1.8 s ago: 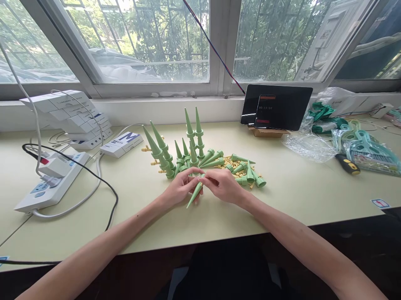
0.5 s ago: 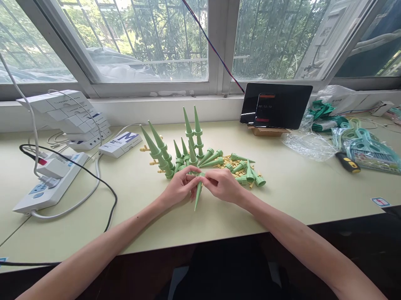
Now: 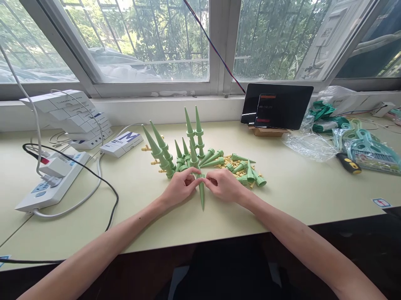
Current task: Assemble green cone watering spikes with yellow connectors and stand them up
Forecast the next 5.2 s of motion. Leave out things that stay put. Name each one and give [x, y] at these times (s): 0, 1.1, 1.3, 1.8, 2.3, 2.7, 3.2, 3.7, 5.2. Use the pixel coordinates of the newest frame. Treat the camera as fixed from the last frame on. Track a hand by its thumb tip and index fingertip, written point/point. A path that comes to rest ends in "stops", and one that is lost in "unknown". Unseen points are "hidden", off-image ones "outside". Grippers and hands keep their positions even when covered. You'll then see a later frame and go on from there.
left hand: [204, 179]/[200, 178] [198, 174]/[195, 178] [199, 173]/[194, 180] [198, 173]/[193, 180] [198, 173]/[193, 180] [198, 173]/[193, 180] [200, 175]/[197, 178] [202, 177]/[200, 177] [201, 179]/[199, 181]
right hand: [204, 180]/[215, 187] [209, 177]/[209, 182] [209, 176]/[210, 180] [212, 173]/[213, 179] [212, 173]/[212, 179] [212, 173]/[213, 180] [211, 174]/[211, 180] [210, 175]/[210, 181] [220, 147]/[220, 152]

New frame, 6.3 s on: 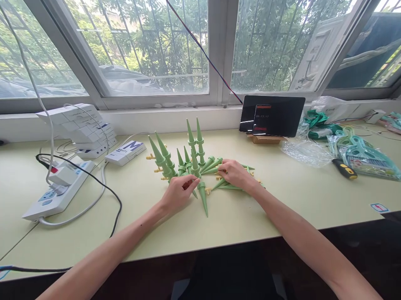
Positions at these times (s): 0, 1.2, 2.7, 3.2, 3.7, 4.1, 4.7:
small yellow connector: hidden [219, 173] hidden hidden [200, 178] [202, 176] [205, 173]
right hand: [223, 171]/[226, 179] [222, 172]/[226, 179] [205, 178]/[205, 181] [202, 181]/[203, 183] [203, 181]/[203, 183] [204, 178]/[202, 181] [207, 175]/[205, 178]

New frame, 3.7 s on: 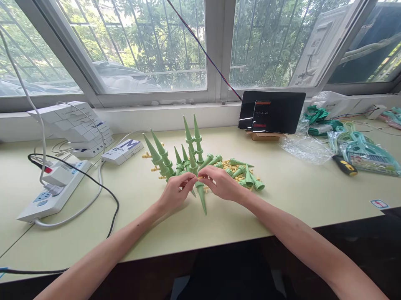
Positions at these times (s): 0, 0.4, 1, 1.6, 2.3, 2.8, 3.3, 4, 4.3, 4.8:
small yellow connector: [206, 189] [206, 189] [207, 190] [206, 190] hidden hidden hidden [203, 180] stops
right hand: [201, 179]/[200, 182] [202, 177]/[200, 180] [205, 173]/[203, 176] [205, 172]/[203, 175] [206, 173]/[205, 177] [208, 174]/[209, 179] stops

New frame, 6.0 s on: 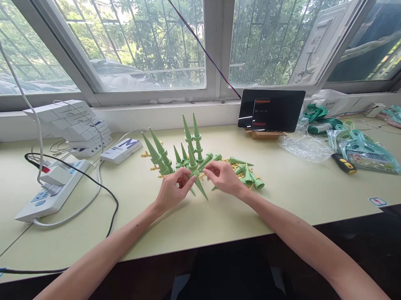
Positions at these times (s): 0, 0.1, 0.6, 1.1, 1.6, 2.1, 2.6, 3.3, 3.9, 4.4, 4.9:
right hand: [204, 171]/[206, 176] [204, 171]/[205, 176] [204, 170]/[206, 177] [205, 171]/[206, 177] [204, 170]/[206, 178] [203, 176]/[203, 179] [200, 176]/[205, 181] [200, 176]/[206, 183] [201, 178]/[203, 180] [199, 175]/[209, 185] [200, 179]/[203, 181]

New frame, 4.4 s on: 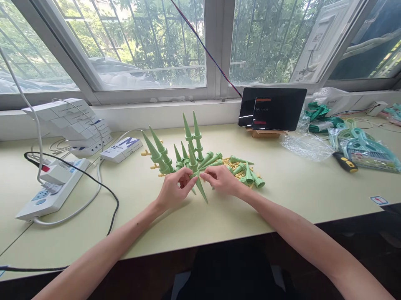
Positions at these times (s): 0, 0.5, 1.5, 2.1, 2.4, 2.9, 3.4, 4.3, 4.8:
right hand: [200, 174]/[210, 183] [201, 178]/[203, 179] [201, 177]/[203, 180] [199, 174]/[208, 184] [201, 176]/[204, 179] [199, 174]/[210, 185] [201, 176]/[205, 179] [202, 177]/[204, 178] [200, 175]/[209, 184]

